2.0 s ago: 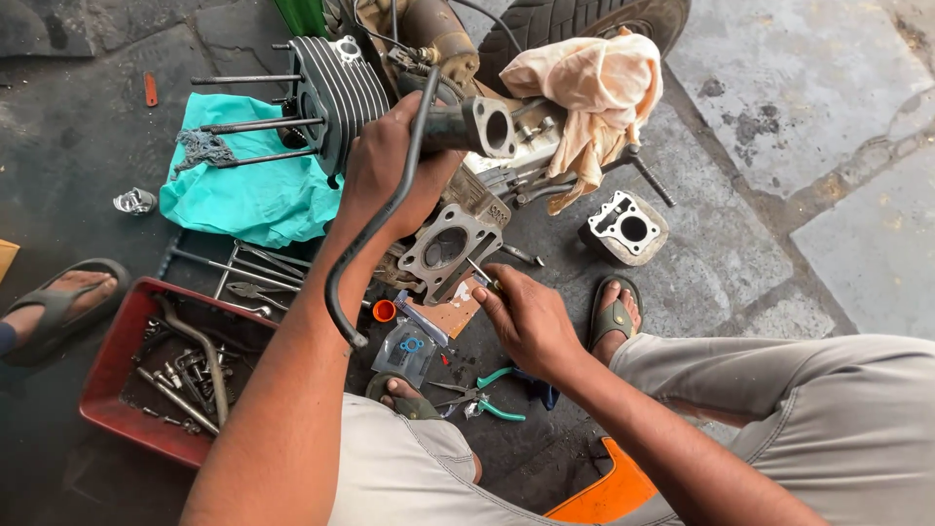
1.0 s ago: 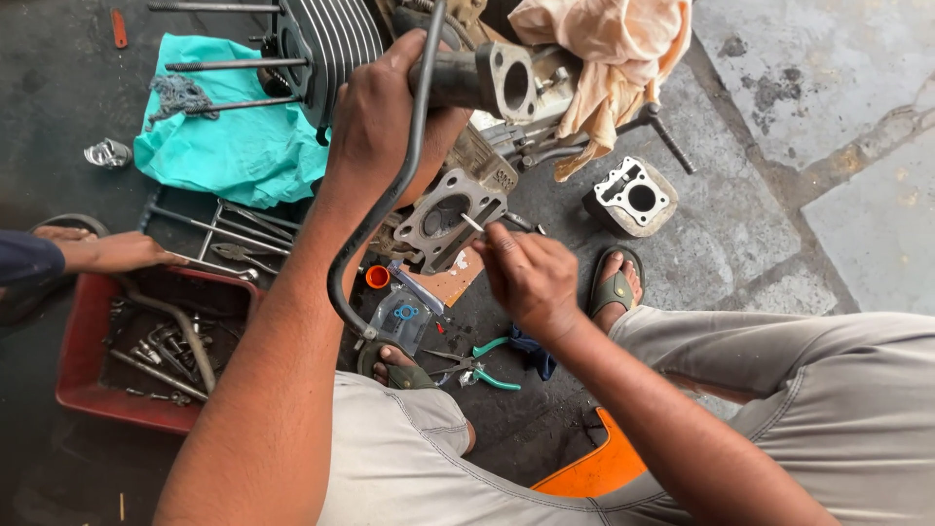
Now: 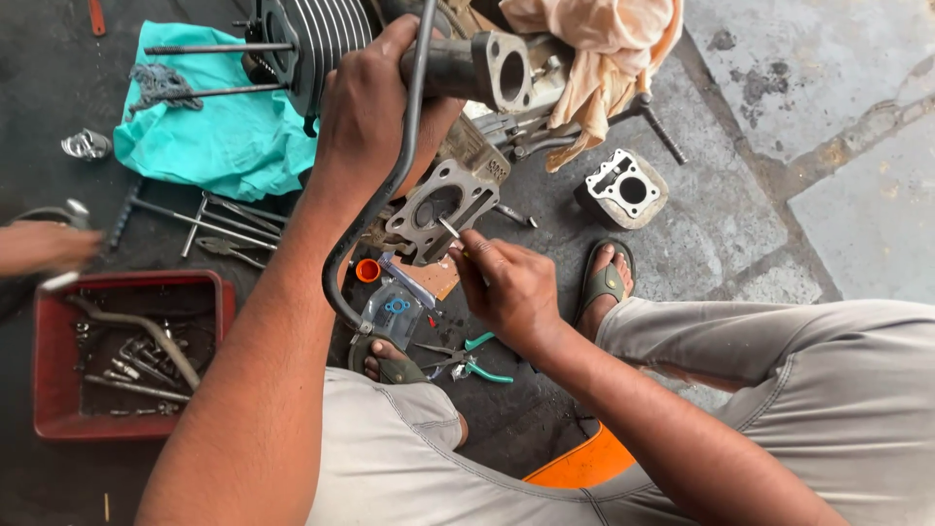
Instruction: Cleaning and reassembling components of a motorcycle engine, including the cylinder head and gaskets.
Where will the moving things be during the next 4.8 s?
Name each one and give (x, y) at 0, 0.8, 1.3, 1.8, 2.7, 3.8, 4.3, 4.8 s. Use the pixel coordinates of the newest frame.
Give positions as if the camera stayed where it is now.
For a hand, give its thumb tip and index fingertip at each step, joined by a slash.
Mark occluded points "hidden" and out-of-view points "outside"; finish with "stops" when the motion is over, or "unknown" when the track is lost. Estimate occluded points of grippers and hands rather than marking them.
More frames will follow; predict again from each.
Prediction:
right hand: (459, 246)/(467, 231) (457, 254)/(463, 239) (458, 248)/(464, 236) (456, 244)/(465, 238) (456, 247)/(481, 251) (450, 246)/(479, 251) (450, 250)/(477, 253) (445, 251)/(472, 254)

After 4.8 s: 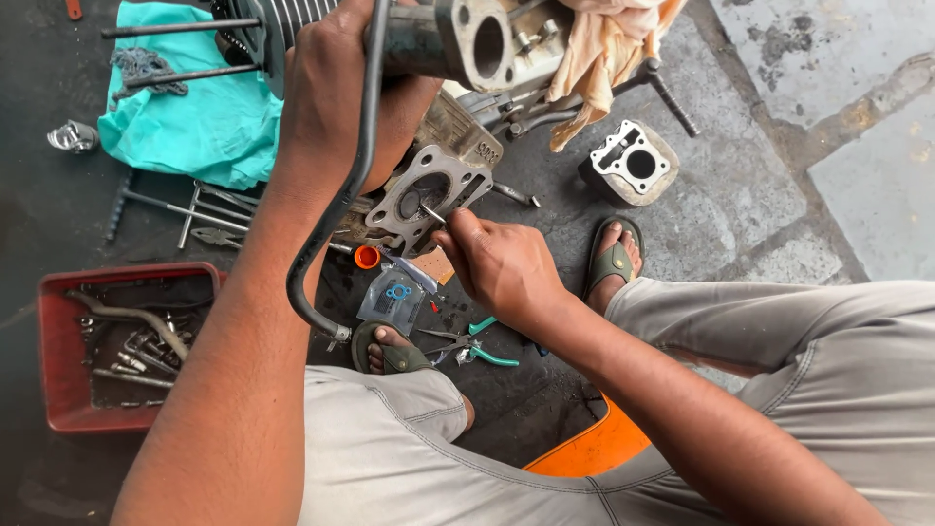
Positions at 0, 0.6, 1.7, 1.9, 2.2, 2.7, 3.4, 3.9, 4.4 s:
thin metal scraper blade: (435, 216) (464, 203) (463, 202) (458, 209) (458, 205) (445, 216) (449, 211) (436, 211) (439, 212)
right hand: (437, 236)/(466, 239) (469, 225)/(475, 206) (464, 228)/(473, 215) (460, 234)/(467, 218) (461, 232)/(469, 217) (449, 235)/(456, 225) (452, 228)/(452, 230) (447, 229)/(444, 246) (441, 226)/(448, 216)

